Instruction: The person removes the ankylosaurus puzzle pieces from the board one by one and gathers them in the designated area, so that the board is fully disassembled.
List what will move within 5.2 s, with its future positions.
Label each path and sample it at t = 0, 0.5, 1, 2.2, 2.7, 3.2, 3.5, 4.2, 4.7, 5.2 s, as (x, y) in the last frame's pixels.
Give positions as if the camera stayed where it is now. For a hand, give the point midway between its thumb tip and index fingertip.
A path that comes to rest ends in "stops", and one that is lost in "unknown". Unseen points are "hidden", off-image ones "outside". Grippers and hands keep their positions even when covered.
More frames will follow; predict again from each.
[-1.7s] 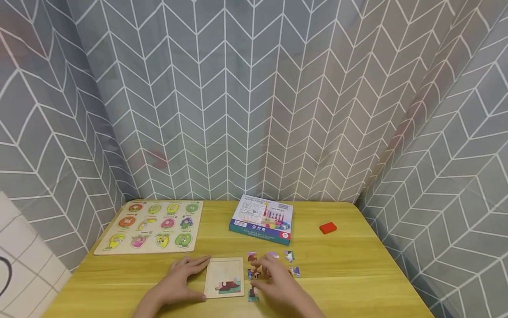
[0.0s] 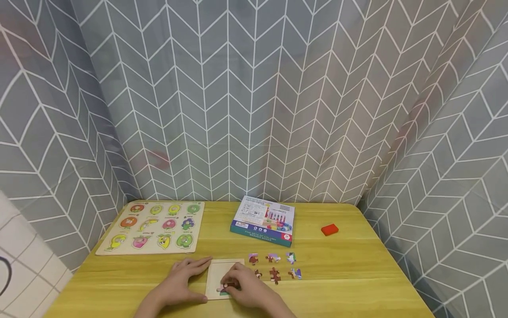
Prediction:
brown, white and teal jigsaw edge piece: (224, 289) (224, 288) (224, 288) (224, 288) (224, 285) (228, 267) (235, 262) (271, 271) (277, 291) (276, 300)
right hand: (220, 289) (219, 290) (219, 291) (218, 291) (219, 288) (223, 266) (229, 263) (264, 271) (272, 291) (270, 302)

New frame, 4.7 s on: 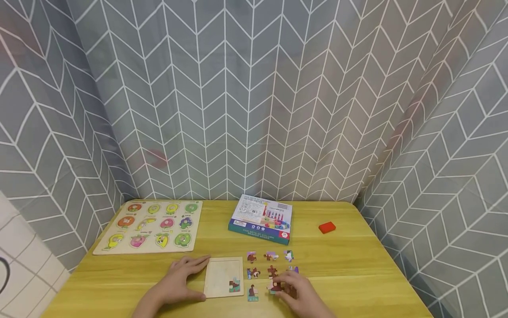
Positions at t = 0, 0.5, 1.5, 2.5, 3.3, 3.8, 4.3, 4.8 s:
right hand: (271, 289) (268, 300) (270, 298) (266, 281) (234, 279) (229, 289) stops

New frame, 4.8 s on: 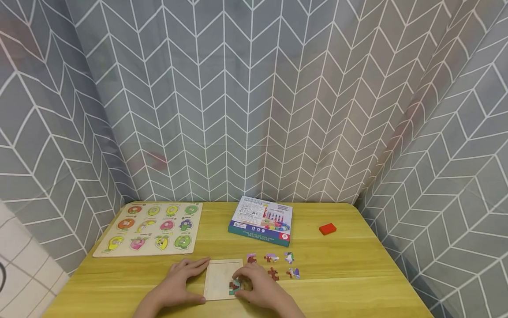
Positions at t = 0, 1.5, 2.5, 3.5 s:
teal and brown jigsaw corner piece: (235, 287) (235, 286) (258, 276) (301, 294)
right hand: (231, 290) (231, 288) (255, 277) (298, 297)

